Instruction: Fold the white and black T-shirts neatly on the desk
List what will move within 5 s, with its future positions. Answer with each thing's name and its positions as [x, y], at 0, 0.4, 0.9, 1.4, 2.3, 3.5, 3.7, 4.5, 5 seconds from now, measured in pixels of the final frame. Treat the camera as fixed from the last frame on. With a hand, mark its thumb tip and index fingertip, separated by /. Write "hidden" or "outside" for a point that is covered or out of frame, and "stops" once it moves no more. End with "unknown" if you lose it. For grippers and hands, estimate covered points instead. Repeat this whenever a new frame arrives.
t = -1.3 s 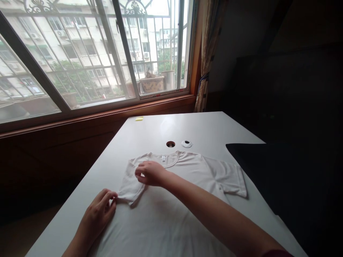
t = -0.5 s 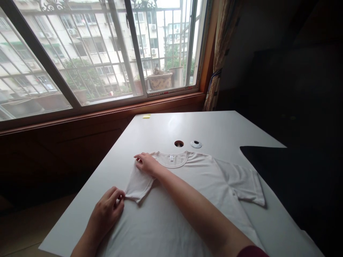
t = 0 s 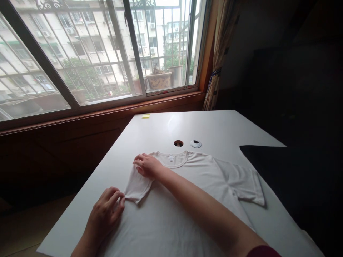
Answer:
white T-shirt: [174, 214] [174, 214] [175, 216] [181, 216] [179, 217] [181, 211] [179, 209] [180, 205] [181, 205]
left hand: [123, 199]/[124, 200] [124, 199]/[124, 201] [123, 198]/[124, 200] [120, 192]/[127, 183] [145, 168]/[145, 158] [154, 173]/[154, 160] [161, 173]/[162, 161] [207, 170]/[207, 158] [206, 172]/[214, 169]
right hand: [137, 169]/[133, 165] [133, 180]/[131, 167] [144, 169]/[140, 160] [141, 231]/[133, 210] [178, 207]/[167, 190] [238, 169]/[244, 169] [239, 169]/[240, 168] [240, 158]/[242, 150] [239, 157]/[241, 150]

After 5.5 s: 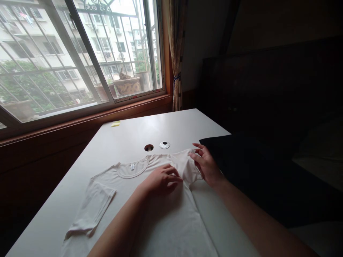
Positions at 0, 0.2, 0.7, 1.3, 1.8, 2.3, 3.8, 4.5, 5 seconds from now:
left hand: [176, 185]/[184, 184] [176, 182]/[182, 180] [164, 159]/[164, 152] [165, 167]/[163, 156] [158, 169]/[162, 159] [158, 170]/[161, 159] [172, 174]/[175, 161] [173, 182]/[176, 164] [168, 174]/[169, 160]
right hand: [191, 152]/[193, 144] [188, 155]/[189, 144] [181, 166]/[176, 159] [185, 191]/[188, 187] [189, 192]/[188, 188] [176, 194]/[177, 195] [188, 201]/[191, 190] [188, 193]/[189, 189] [180, 184]/[181, 185]

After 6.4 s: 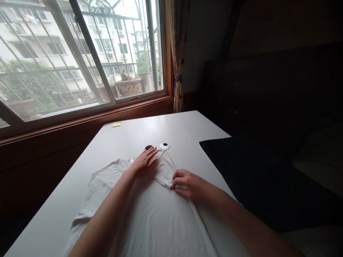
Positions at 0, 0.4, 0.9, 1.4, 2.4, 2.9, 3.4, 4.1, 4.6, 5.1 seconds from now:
white T-shirt: [146, 213] [144, 212] [137, 213] [135, 212] [134, 201] [135, 199] [145, 209] [144, 195] [143, 192] [140, 193]
left hand: [156, 159]/[159, 151] [125, 169]/[128, 160] [107, 169]/[110, 160] [106, 167]/[108, 158] [82, 171]/[78, 166] unknown
right hand: [177, 191]/[172, 190] [177, 192]/[171, 188] [169, 199]/[160, 190] [177, 200]/[169, 191] [154, 170]/[151, 163] [168, 191]/[164, 174] [177, 178]/[171, 166] [176, 161]/[176, 151] [171, 157]/[172, 147] [152, 173]/[155, 159]

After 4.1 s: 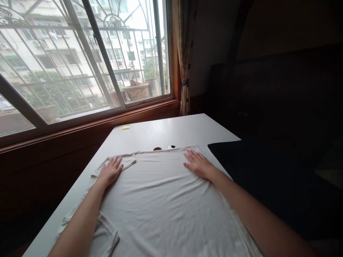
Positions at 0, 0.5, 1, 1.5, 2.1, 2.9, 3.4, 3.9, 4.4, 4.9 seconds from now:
right hand: [185, 164]/[184, 154] [180, 159]/[181, 150] [161, 174]/[163, 162] [188, 161]/[190, 152] [168, 157]/[170, 148] [180, 149]/[184, 143] unknown

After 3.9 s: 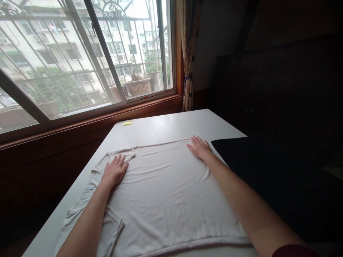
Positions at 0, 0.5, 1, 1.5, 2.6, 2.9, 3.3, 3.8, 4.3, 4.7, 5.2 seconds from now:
white T-shirt: [155, 188] [154, 188] [154, 189] [155, 192] [156, 190] [155, 191] [154, 191] [155, 190] [156, 196] [156, 206] [156, 206]
right hand: [188, 144]/[191, 138] [181, 156]/[182, 147] [190, 158]/[191, 149] [190, 158]/[191, 149] [191, 159]/[191, 150] [191, 159]/[191, 150] [191, 158]/[191, 149] [190, 159]/[191, 150] [193, 163]/[192, 153] [199, 175]/[197, 162] [199, 168]/[198, 158]

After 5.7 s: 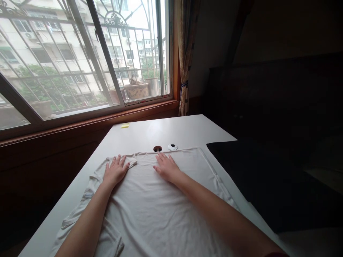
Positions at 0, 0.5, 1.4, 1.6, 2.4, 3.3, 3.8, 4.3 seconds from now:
left hand: [129, 163]/[125, 156] [128, 162]/[124, 155] [122, 170]/[124, 161] [115, 177]/[115, 168] [109, 177]/[106, 167] unknown
right hand: [154, 167]/[156, 156] [174, 155]/[176, 147] [187, 150]/[190, 144] [187, 150]/[190, 144] [181, 149]/[183, 143] [183, 147]/[185, 141] [177, 164]/[176, 156] [191, 169]/[185, 158]

